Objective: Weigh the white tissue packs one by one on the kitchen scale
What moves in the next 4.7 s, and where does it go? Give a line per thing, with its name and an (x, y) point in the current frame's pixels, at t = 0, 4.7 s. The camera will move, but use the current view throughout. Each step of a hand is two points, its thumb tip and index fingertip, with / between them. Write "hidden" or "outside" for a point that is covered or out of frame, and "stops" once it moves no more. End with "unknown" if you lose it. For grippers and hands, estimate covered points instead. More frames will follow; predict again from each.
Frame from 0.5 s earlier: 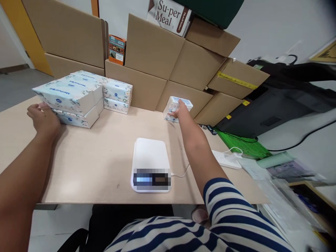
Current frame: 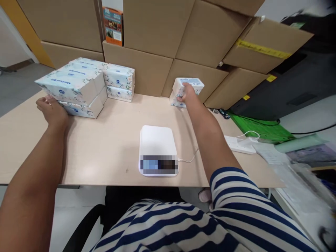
white floral tissue pack: (188, 87) (168, 130)
left hand: (44, 99)/(48, 99) (182, 128)/(181, 120)
right hand: (183, 82)/(182, 82) (198, 125)/(203, 113)

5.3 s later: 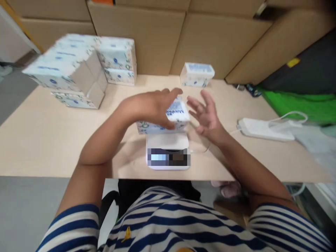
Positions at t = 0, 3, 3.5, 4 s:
white floral tissue pack: (165, 115) (115, 82) stops
white floral tissue pack: (197, 75) (164, 87) (190, 55) (178, 122)
left hand: (174, 129)/(184, 96) (161, 63)/(154, 68) unknown
right hand: (197, 129)/(199, 90) (174, 78)/(179, 72) (213, 64)/(194, 53) (203, 123)/(188, 110)

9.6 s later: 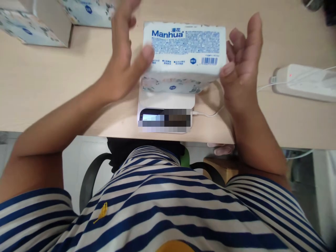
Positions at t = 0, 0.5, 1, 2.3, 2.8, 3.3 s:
white floral tissue pack: (184, 56) (185, 59) outside outside outside outside
left hand: (149, 99)/(142, 69) (130, 64)/(131, 38) (96, 47)/(113, 36) (94, 33)/(85, 24) (71, 24)/(66, 8) (17, 7)/(15, 1)
right hand: (222, 77)/(255, 14) (190, 98)/(229, 12) (171, 62)/outside (95, 1)/outside outside outside

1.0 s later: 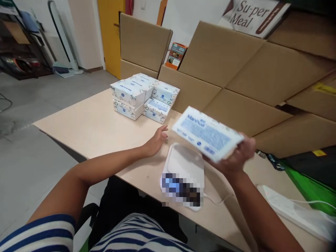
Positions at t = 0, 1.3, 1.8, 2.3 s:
white floral tissue pack: (207, 134) (163, 104) (160, 104) (159, 103)
left hand: (165, 132)/(167, 127) (159, 123)/(156, 117) (158, 120)/(157, 115) (141, 108)/(140, 106)
right hand: (199, 153)/(237, 131) (164, 113)/(176, 101) (167, 113)/(177, 101) (166, 111)/(170, 102)

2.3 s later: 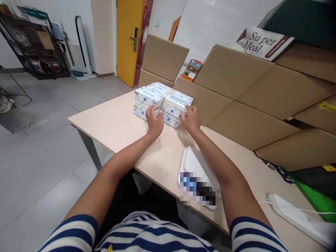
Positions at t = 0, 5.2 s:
white floral tissue pack: (176, 106) (168, 102)
white and blue tissue pack: (149, 97) (219, 158)
right hand: (182, 114)/(185, 107) (218, 173)/(247, 151)

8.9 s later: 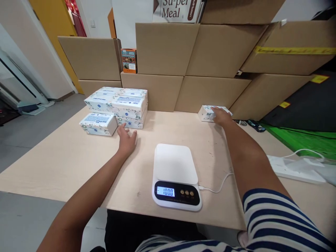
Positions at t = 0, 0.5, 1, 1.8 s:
white and blue tissue pack: (214, 113) (212, 114) (206, 113) hidden
left hand: (135, 131)/(126, 123) (136, 132)/(129, 124) (136, 131)/(129, 124) (137, 132)/(132, 126)
right hand: (207, 116)/(210, 111) (205, 116)/(209, 111) (198, 117)/(201, 110) unknown

